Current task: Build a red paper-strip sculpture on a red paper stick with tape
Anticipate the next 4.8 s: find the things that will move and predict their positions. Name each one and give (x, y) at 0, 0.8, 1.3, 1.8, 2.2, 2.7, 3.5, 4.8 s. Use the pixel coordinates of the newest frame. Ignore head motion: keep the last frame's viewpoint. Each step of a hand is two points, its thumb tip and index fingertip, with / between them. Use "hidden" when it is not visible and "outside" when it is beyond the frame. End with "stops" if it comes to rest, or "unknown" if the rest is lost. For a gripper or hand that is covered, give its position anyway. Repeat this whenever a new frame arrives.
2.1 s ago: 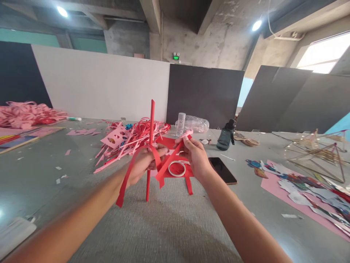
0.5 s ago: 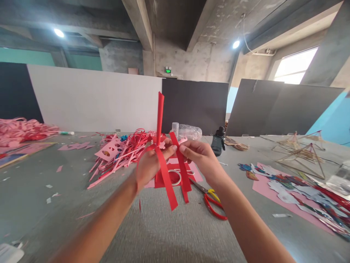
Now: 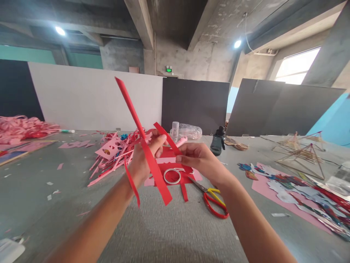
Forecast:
red paper stick with attached strips: (162, 147) (167, 151) (154, 146) (160, 149) (164, 151) (172, 156) (176, 160) (185, 165)
red paper strip: (171, 143) (193, 132) (168, 121) (171, 129) (172, 134) (181, 135) (189, 142) (194, 145)
red and yellow scissors: (206, 191) (206, 191) (206, 191) (206, 193) (206, 177) (209, 190) (209, 188) (215, 187)
right hand: (176, 156)/(178, 159) (192, 137)/(193, 142) (216, 193)/(215, 192) (222, 206)/(219, 204) (198, 189)/(201, 186) (197, 194)/(204, 203) (194, 195)/(202, 203) (201, 195)/(199, 194)

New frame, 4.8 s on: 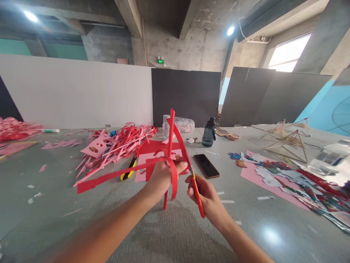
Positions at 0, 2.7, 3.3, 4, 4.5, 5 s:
red paper stick with attached strips: (168, 159) (166, 194) (169, 192) (171, 196) (169, 188) (164, 188)
red paper strip: (178, 137) (180, 176) (180, 180) (183, 183) (192, 176) (187, 180)
red and yellow scissors: (194, 178) (186, 171) (188, 175) (190, 173) (197, 168) (192, 171)
left hand: (189, 163)/(184, 164) (181, 182)/(179, 184) (182, 185)/(179, 187) (183, 186)/(180, 188) (176, 182)/(174, 185) (181, 174)/(181, 177)
right hand: (185, 186)/(186, 185) (180, 179)/(187, 180) (180, 184)/(187, 184) (185, 187)/(186, 181) (193, 177)/(198, 175) (187, 180)/(192, 177)

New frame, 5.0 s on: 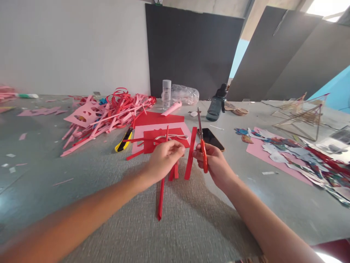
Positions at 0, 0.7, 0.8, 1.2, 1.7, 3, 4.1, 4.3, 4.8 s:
red paper strip: (191, 153) (159, 131) (157, 130) (158, 130) (157, 131) (161, 135) (171, 142) stops
red and yellow scissors: (202, 143) (192, 157) (187, 160) stops
left hand: (184, 147)/(183, 150) (163, 133)/(163, 139) (160, 133)/(160, 138) (162, 135)/(162, 142) (161, 135)/(162, 140) (164, 137)/(164, 142) (171, 138)/(171, 146) stops
right hand: (192, 153)/(197, 151) (182, 167)/(196, 169) (179, 170)/(194, 173) (177, 168)/(193, 172) (177, 168)/(194, 173) (176, 169)/(191, 173) (174, 169)/(188, 171) stops

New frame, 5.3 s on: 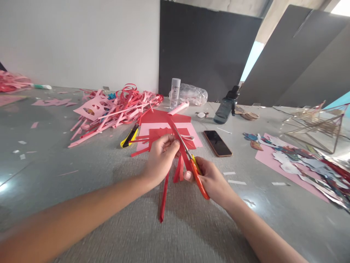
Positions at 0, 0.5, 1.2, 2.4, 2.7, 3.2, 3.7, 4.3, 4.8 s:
red paper strip: (180, 144) (185, 148) (185, 146) (186, 144) (181, 148) (181, 145) (190, 149) (185, 143) (175, 156)
red and yellow scissors: (192, 161) (194, 159) (194, 161) (193, 160) (204, 153) (208, 154) (205, 163) stops
left hand: (180, 141)/(180, 146) (187, 148)/(185, 154) (188, 147)/(190, 154) (189, 152)/(185, 159) (184, 147)/(180, 154) (186, 150)/(184, 152) (193, 155)/(190, 159) (185, 149)/(184, 153) (179, 147)/(174, 158)
right hand: (179, 175)/(192, 174) (182, 169)/(190, 170) (183, 166)/(190, 176) (185, 164)/(188, 178) (196, 153)/(200, 165) (211, 160)/(211, 159) (204, 154)/(199, 144) (247, 230)/(254, 244) unknown

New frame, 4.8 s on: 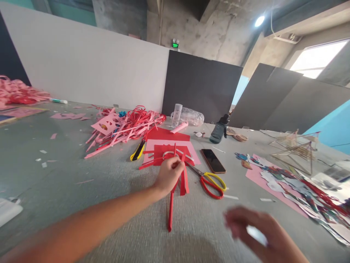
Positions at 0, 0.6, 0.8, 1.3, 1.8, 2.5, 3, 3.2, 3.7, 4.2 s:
red paper stick with attached strips: (172, 194) (171, 178) (168, 173) (166, 162) (180, 150) (173, 143) (184, 153) (181, 156) (180, 160) (178, 152)
red paper strip: (180, 169) (191, 175) (208, 188) (206, 182) (208, 169) (208, 173) hidden hidden hidden hidden
left hand: (184, 162)/(180, 171) (182, 166)/(176, 171) (172, 165)/(168, 168) (170, 157)/(168, 159) (180, 155)/(185, 149) (175, 146)/(176, 156) unknown

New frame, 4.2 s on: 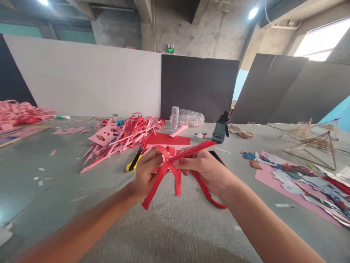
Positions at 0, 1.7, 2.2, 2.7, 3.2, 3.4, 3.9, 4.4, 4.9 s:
red paper stick with attached strips: (168, 161) (159, 150) (151, 150) (155, 153) (158, 157) (151, 151) (142, 150) (152, 143) (172, 130)
left hand: (168, 164)/(168, 170) (160, 155)/(159, 158) (165, 147)/(160, 154) (169, 152)/(167, 151) (174, 158)/(169, 149) (164, 149)/(155, 133) (131, 122)/(123, 123) (125, 124)/(118, 122) (126, 130)/(122, 131)
right hand: (172, 163)/(182, 168) (191, 180)/(183, 190) (168, 179)/(163, 170) (162, 176)/(164, 178) (165, 174)/(166, 173) (163, 178)/(168, 177) (169, 175)/(170, 175) (187, 156)/(187, 160) (194, 145)/(196, 145)

